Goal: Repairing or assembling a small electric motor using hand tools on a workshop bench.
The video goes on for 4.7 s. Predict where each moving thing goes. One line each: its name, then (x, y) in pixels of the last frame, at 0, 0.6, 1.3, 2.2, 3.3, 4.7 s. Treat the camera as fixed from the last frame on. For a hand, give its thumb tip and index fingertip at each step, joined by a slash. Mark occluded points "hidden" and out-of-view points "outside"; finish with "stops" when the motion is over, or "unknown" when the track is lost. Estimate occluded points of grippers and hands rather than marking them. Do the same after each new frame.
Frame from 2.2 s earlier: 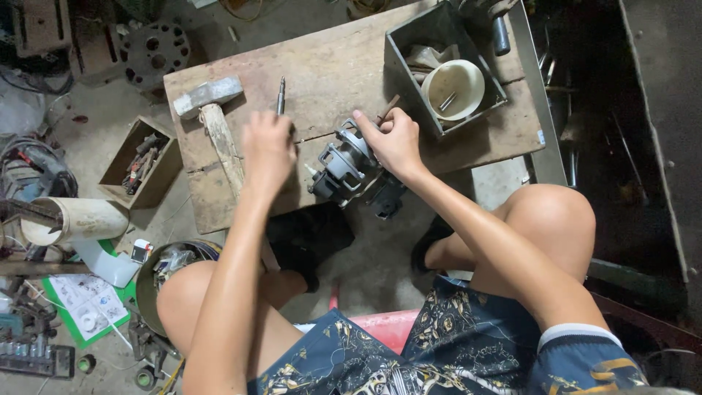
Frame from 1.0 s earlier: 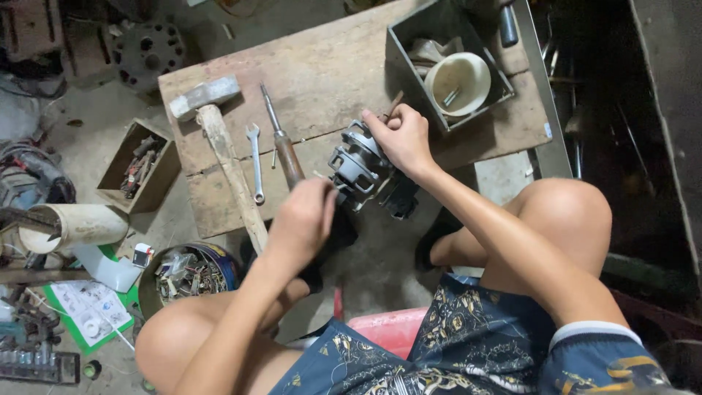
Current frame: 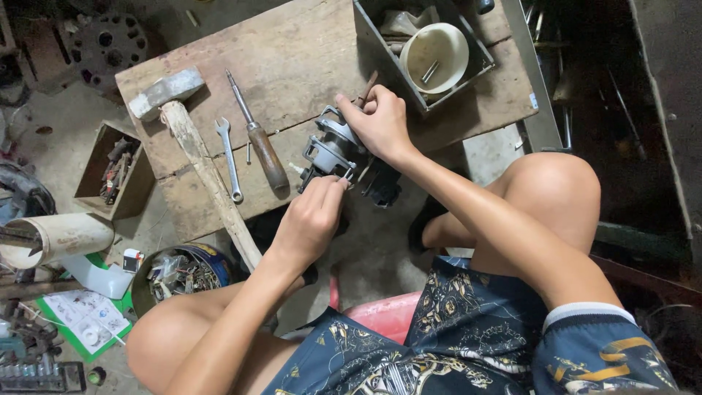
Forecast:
left hand: (338, 199)/(341, 184) (338, 196)/(342, 181) (342, 187)/(342, 188) (354, 180)/(340, 176) (345, 178)/(356, 156) (330, 162)/(318, 141)
right hand: (340, 97)/(367, 115) (338, 98)/(366, 116) (339, 95)/(367, 114) (337, 95)/(367, 113) (336, 95)/(364, 113) (311, 113)/(336, 106)

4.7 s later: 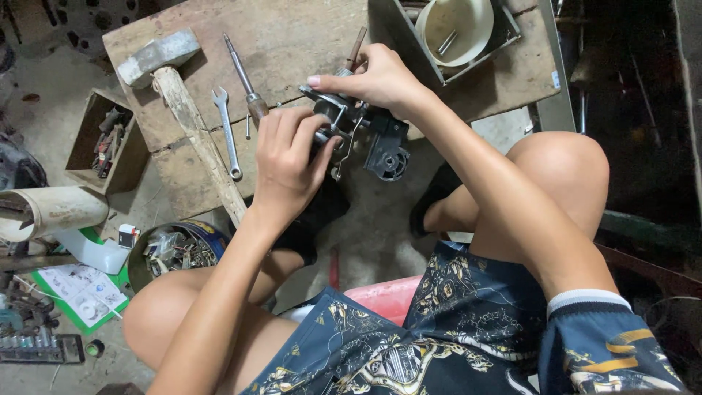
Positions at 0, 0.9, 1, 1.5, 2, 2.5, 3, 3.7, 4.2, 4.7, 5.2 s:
left hand: (335, 140)/(322, 117) (330, 144)/(338, 103) (334, 142)/(342, 102) (332, 144)/(339, 108) (331, 151)/(289, 116) (326, 142)/(294, 110) (326, 143)/(300, 118) (328, 150)/(298, 106) (337, 147)/(301, 103) (341, 146)/(300, 106) (349, 145)/(300, 110)
right hand: (315, 87)/(342, 82) (318, 86)/(346, 82) (319, 85)/(346, 82) (319, 83)/(340, 80) (318, 86)/(341, 81) (319, 92)/(349, 93) (320, 97)/(353, 96) (321, 93)/(355, 94) (321, 87)/(352, 91) (320, 87)/(347, 92) (316, 99)/(341, 71)

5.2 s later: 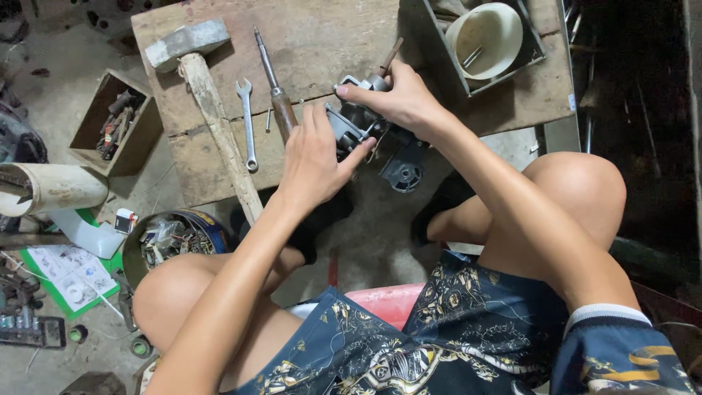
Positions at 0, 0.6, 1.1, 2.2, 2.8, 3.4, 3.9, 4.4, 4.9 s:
small electric fan motor: (358, 118) (361, 119) (351, 118) (359, 121) (358, 121) (356, 113) (358, 111) (350, 111) (346, 110)
left hand: (370, 143)/(324, 105) (372, 144)/(329, 109) (353, 147)/(321, 102) (351, 144)/(328, 110) (353, 146)/(330, 104) (362, 145)/(329, 86) (372, 142)/(338, 94) (362, 141)/(331, 95) (362, 138)/(332, 98)
right hand: (343, 95)/(366, 69) (346, 97)/(365, 84) (348, 74)/(359, 74) (357, 84)/(373, 70) (355, 87)/(371, 78) (345, 65)/(365, 77) (358, 78)/(366, 70) (359, 88)/(367, 88) (359, 92)/(371, 93)

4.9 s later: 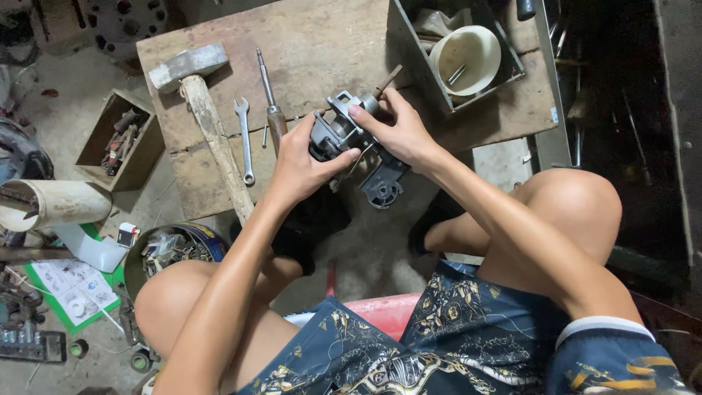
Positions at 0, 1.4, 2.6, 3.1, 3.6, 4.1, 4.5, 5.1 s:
small electric fan motor: (341, 128) (347, 129) (359, 127) (353, 126) stops
left hand: (357, 155)/(328, 117) (359, 158)/(320, 103) (355, 141)/(350, 131) (348, 154)/(344, 135) (340, 160)/(345, 140) (333, 158)/(342, 134) (334, 159)/(335, 146) (331, 161)/(342, 137)
right hand: (353, 112)/(365, 112) (357, 104)/(362, 105) (354, 103)/(360, 101) stops

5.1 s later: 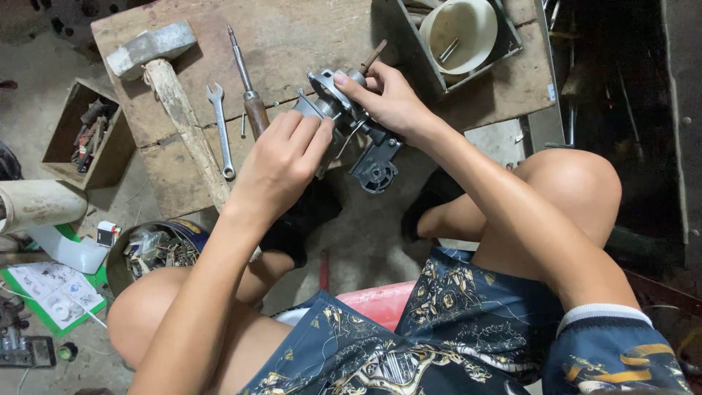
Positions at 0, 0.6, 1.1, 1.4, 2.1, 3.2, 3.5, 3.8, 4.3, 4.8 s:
small electric fan motor: (332, 111) (333, 110) (328, 117) (332, 117) (332, 118) (336, 119) (335, 118) (337, 120) (334, 121) (333, 131)
left hand: (315, 151)/(325, 124) (318, 150)/(339, 116) (345, 142)/(296, 100) (349, 143)/(311, 111) (350, 140)/(304, 112) (351, 143)/(306, 112) (353, 144)/(306, 105) (351, 145)/(308, 103) (350, 146)/(309, 107) (326, 129)/(302, 87)
right hand: (339, 81)/(342, 84) (338, 79)/(340, 83) (330, 90)/(339, 81) (328, 102)/(342, 86) (324, 106)/(346, 79) (335, 106)/(340, 89) (339, 100)/(348, 103) (345, 106)/(357, 108) (339, 101)/(358, 113) (342, 91)/(347, 115)

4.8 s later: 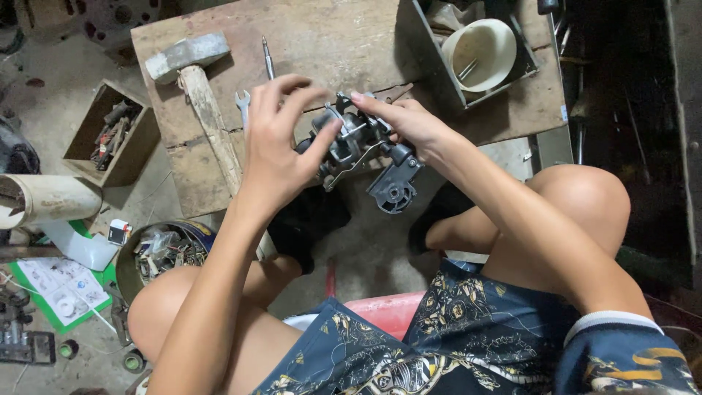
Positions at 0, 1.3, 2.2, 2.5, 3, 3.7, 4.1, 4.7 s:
small electric fan motor: (348, 136) (355, 140) (360, 129) (360, 129) (356, 103) (356, 100) (350, 112) (350, 111)
left hand: (344, 134)/(323, 93) (329, 167)/(327, 149) (336, 165)/(330, 145) (329, 164)/(328, 150) (280, 122)/(268, 125) (347, 115)/(309, 63) (360, 125)/(315, 87) (352, 115)/(310, 89)
right hand: (358, 99)/(360, 122) (353, 104)/(371, 123) (359, 100)/(370, 104) (363, 99)/(377, 101) (383, 70)/(389, 70) (396, 76)/(384, 68) (385, 72)/(362, 79) (385, 69)/(363, 85)

